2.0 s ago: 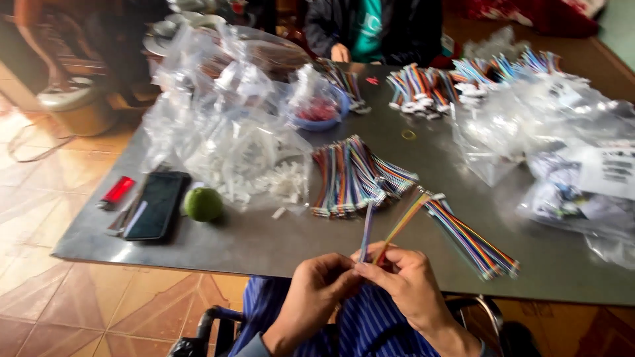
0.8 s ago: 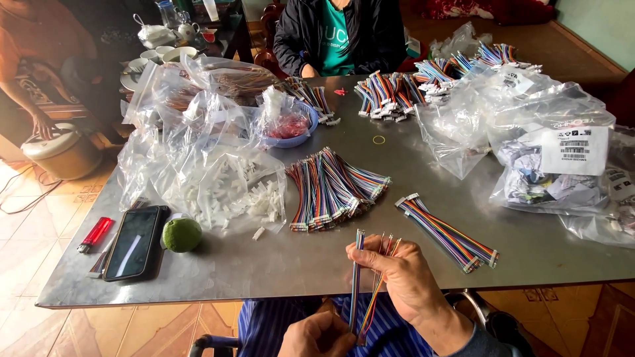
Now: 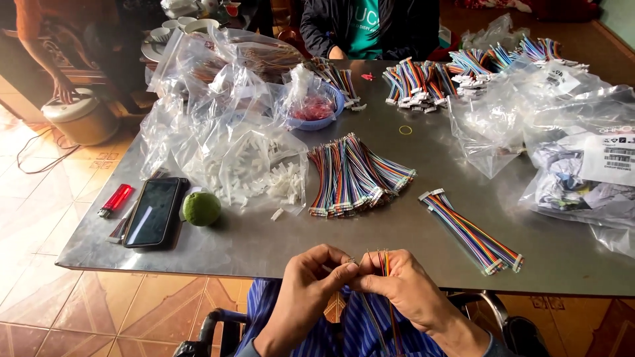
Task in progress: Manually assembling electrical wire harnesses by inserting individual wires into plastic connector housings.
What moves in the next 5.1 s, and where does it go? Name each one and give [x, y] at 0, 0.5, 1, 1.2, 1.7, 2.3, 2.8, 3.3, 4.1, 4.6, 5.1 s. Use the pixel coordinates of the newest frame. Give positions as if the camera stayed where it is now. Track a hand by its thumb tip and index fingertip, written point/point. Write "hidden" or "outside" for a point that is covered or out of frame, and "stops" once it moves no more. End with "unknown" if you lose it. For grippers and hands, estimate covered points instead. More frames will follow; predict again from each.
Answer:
multicolored wire harness: [381, 312] [375, 291] [384, 272] [382, 267] [363, 246] stops
white plastic connector housing: [277, 213] [277, 213] [300, 222] [310, 226] [337, 237] [341, 242] stops
left hand: [357, 265]/[353, 270] [346, 250]/[340, 262] [278, 217]/[274, 218] [287, 220]/[289, 210] [334, 237]/[340, 229] [338, 240]/[345, 234] [340, 247]/[348, 235] [339, 245]/[346, 237] stops
right hand: [348, 280]/[367, 287] [346, 261]/[343, 267] [351, 246]/[368, 258] [352, 244]/[362, 259] [351, 249]/[350, 257] [351, 250]/[356, 262] [357, 254]/[365, 265] [353, 250]/[353, 261] [352, 252]/[359, 258] [351, 252]/[358, 259] [353, 251]/[359, 263]

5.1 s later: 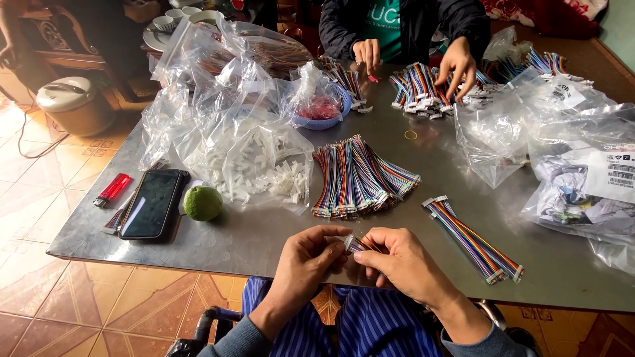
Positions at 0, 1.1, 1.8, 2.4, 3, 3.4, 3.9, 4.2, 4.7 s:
multicolored wire harness: [367, 247] [368, 246] [382, 272] [370, 251] stops
left hand: [342, 243]/[352, 234] [341, 242]/[353, 234] [346, 249]/[351, 230] [347, 254]/[354, 234] [338, 240]/[349, 218] [341, 242]/[354, 230] stops

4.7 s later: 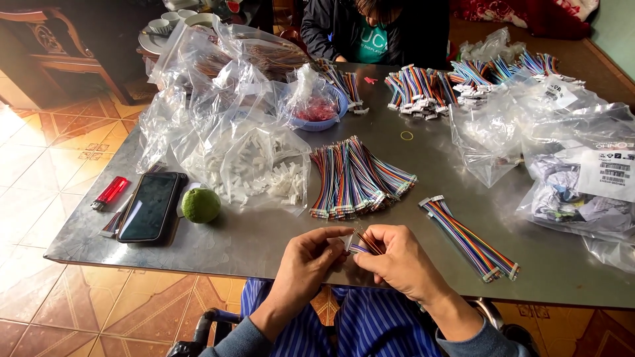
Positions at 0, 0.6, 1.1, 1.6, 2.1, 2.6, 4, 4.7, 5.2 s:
multicolored wire harness: [367, 247] [368, 246] [384, 274] [367, 246] stops
right hand: [358, 256]/[368, 262] [351, 254]/[364, 261] [354, 254]/[364, 262] [351, 254]/[360, 259] [352, 249]/[357, 261] [355, 251]/[360, 263] [350, 250]/[356, 259] stops

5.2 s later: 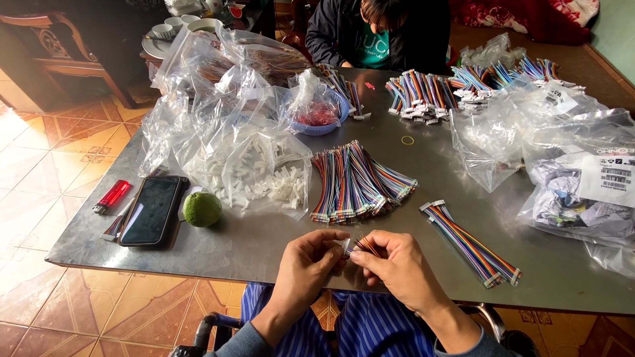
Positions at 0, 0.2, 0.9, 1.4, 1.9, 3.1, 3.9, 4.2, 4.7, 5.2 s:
multicolored wire harness: [366, 250] [366, 251] [363, 249] [364, 249] [367, 249] [377, 253] [376, 303] [378, 319] [394, 310] [396, 295]
white plastic connector housing: [346, 245] [346, 245] [348, 239] [351, 240] [349, 191] [378, 199] [345, 256] [349, 282] [344, 272] [340, 264]
left hand: [341, 248]/[350, 239] [339, 248]/[349, 237] [348, 243]/[349, 256] [350, 245]/[351, 256] [377, 291]/[375, 297] [379, 304]/[372, 310] [366, 264]/[355, 240] [358, 266]/[351, 275] [360, 261]/[351, 271] [347, 269]/[352, 260]
right hand: [351, 254]/[358, 263] [351, 253]/[352, 263] [352, 249]/[358, 264] [353, 252]/[355, 265] [379, 252]/[360, 253] [376, 265]/[379, 267] [362, 269]/[373, 281] [354, 285]/[372, 292] [362, 269]/[364, 280] [373, 256]/[372, 264]

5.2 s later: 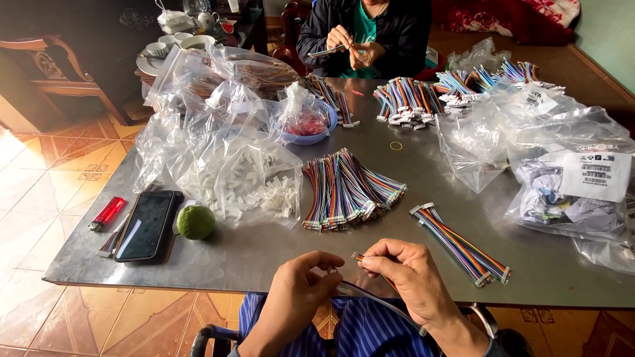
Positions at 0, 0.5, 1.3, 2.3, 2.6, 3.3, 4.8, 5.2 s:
multicolored wire harness: [387, 299] [383, 309] [392, 316] [363, 277] [365, 278] [366, 279] [350, 270] [352, 270]
white plastic connector housing: [331, 271] [341, 263] [346, 267] [343, 261] stops
left hand: [338, 276]/[344, 267] [337, 262]/[344, 256] [343, 266]/[351, 262] [343, 265]/[345, 255] [343, 264]/[345, 255] [343, 266]/[347, 258] [344, 259]/[347, 266] [344, 260]/[340, 270]
right hand: [363, 262]/[363, 270] [356, 265]/[352, 273] [359, 265]/[360, 278] [356, 261]/[354, 271] [353, 262]/[352, 271] [354, 264]/[351, 273] [349, 265]/[348, 274] [350, 269]/[345, 272]

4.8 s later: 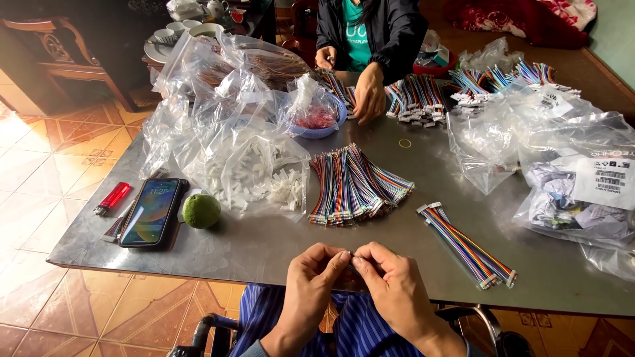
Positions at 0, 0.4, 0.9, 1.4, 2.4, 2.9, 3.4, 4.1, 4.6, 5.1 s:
multicolored wire harness: [355, 266] [357, 265] [383, 298] [387, 298] [380, 301] [378, 301] [370, 298] [370, 293] [367, 307] [358, 311]
white plastic connector housing: [350, 255] [352, 255] [351, 252] [349, 249] [345, 251] [343, 254] [342, 246] [348, 242] [361, 259] [356, 262]
left hand: [349, 255]/[352, 261] [349, 255]/[345, 265] [345, 248]/[341, 264] [336, 241]/[346, 269] [352, 263]/[353, 252] [353, 265]/[352, 247] [340, 243]/[335, 260] [349, 252]/[347, 262] [355, 265]/[357, 275] [359, 269]/[356, 281]
right hand: [354, 261]/[353, 269] [355, 264]/[350, 268] [351, 268]/[359, 282] [362, 262]/[370, 282] [358, 267]/[366, 284] [358, 267]/[362, 285] [348, 275]/[360, 291] [356, 271]/[363, 287] [362, 262]/[361, 258] [360, 265]/[356, 263]

